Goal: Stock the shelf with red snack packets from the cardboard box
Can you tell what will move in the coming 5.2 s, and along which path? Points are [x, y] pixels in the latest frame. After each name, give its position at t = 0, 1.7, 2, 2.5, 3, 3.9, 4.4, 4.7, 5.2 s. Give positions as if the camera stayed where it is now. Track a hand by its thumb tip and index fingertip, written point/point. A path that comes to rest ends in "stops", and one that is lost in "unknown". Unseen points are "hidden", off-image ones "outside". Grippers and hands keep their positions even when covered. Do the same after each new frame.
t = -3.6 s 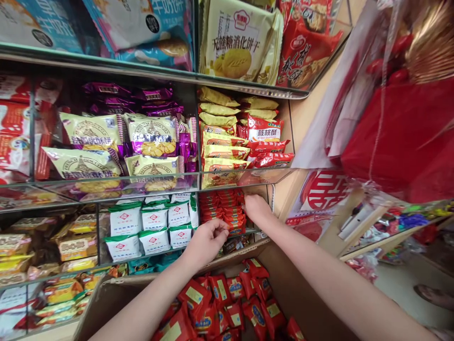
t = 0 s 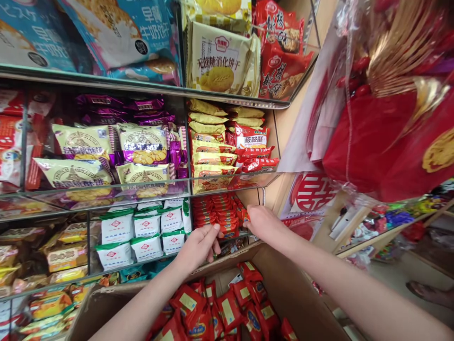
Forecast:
red snack packet: hidden [227, 308] [227, 308] [227, 308] [227, 308] [227, 308] [228, 319] [228, 325] [225, 235]
right hand: [248, 222]/[249, 217] [237, 218]/[235, 210] [233, 215]/[235, 211] [234, 211]/[237, 207] unknown

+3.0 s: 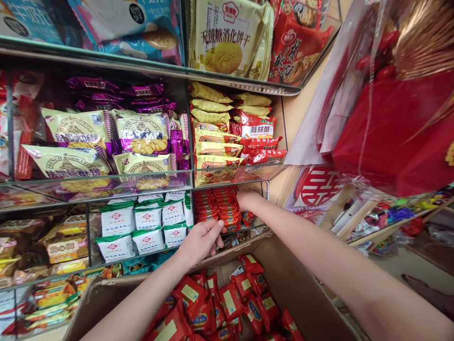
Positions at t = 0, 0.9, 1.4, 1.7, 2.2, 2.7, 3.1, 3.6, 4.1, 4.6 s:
red snack packet: [230, 301] [230, 301] [230, 311] [230, 317] [227, 229] [231, 219] [228, 219] [225, 220] [232, 220] [250, 204]
left hand: [225, 222]/[225, 235] [225, 223]/[225, 237] [227, 224]/[226, 237] [224, 221]/[226, 235] [226, 221]/[227, 233] [226, 227]/[227, 215] [227, 229]/[226, 216] [224, 225]/[214, 202] [221, 222]/[213, 206] [219, 226]/[220, 219]

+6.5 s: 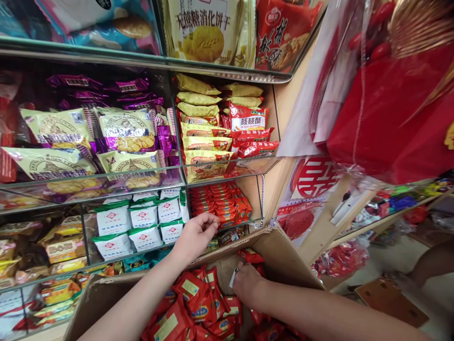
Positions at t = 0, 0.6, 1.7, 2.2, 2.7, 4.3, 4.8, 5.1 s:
red snack packet: hidden [223, 221] [227, 217] [228, 208] hidden hidden hidden hidden
red snack packet: hidden hidden hidden hidden hidden hidden [199, 312] [203, 299]
left hand: [220, 225]/[221, 225] [220, 216]/[220, 222] [220, 213]/[221, 219] [214, 212]/[214, 220] [218, 224]/[219, 234] [220, 223]/[220, 231] [222, 224]/[220, 232] [223, 226]/[221, 234]
right hand: [242, 294]/[236, 290] [229, 205]/[229, 212] [234, 210]/[229, 215] [232, 200]/[232, 200] [199, 177]/[200, 173] [203, 182]/[198, 181] outside/[202, 309] unknown

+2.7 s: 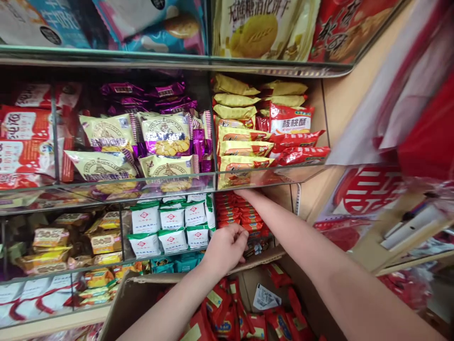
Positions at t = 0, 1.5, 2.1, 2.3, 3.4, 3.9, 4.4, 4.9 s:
red snack packet: hidden hidden [224, 326] [229, 313] [256, 245] [253, 202] hidden hidden
left hand: [247, 232]/[247, 243] [249, 232]/[248, 241] [251, 233]/[249, 241] [254, 236]/[250, 244] [241, 220]/[240, 238] [242, 223]/[240, 240] [245, 231]/[241, 246] [248, 233]/[246, 248]
right hand: [224, 179]/[224, 174] [228, 184]/[222, 183] outside/[226, 322] unknown

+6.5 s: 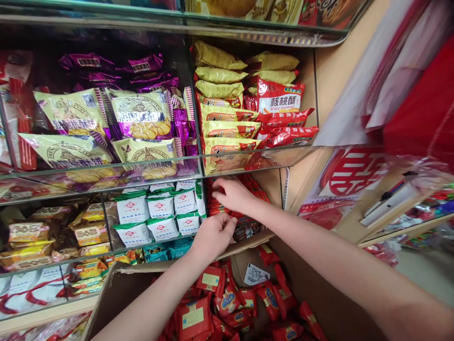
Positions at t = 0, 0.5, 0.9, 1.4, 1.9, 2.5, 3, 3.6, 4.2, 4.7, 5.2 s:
red snack packet: hidden hidden hidden [241, 224] [235, 225] [242, 209] [247, 221] [229, 184] hidden hidden hidden
left hand: [236, 220]/[234, 234] [242, 222]/[237, 235] [244, 223]/[238, 234] [208, 197]/[234, 213] [222, 200]/[223, 219] [236, 206]/[243, 210] [245, 217]/[246, 210] [246, 219]/[243, 217] [248, 231]/[248, 229] stops
right hand: [216, 193]/[215, 190] outside/[226, 340] outside [259, 222]/[257, 230] [243, 203]/[250, 217] [240, 229]/[247, 232] [256, 210]/[259, 194] [231, 183]/[229, 176] [205, 184]/[206, 178] [211, 188]/[212, 178] [228, 318]/[225, 304]

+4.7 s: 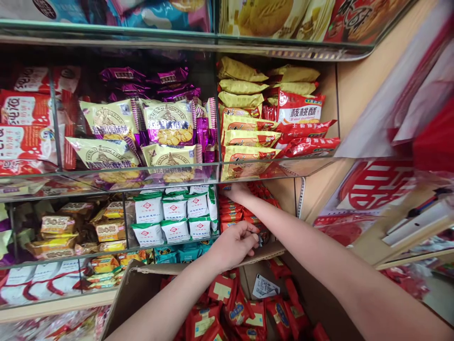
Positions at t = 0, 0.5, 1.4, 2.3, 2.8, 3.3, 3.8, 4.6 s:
red snack packet: hidden [237, 318] [249, 223] [247, 217] [256, 227] [236, 189] [222, 192] [226, 189]
right hand: [222, 191]/[224, 181] [239, 326]/[236, 312] [253, 219]/[260, 217] [248, 242]/[251, 243] [259, 225]/[258, 204] [243, 188]/[235, 179] [226, 193]/[219, 182] [227, 193]/[228, 179]

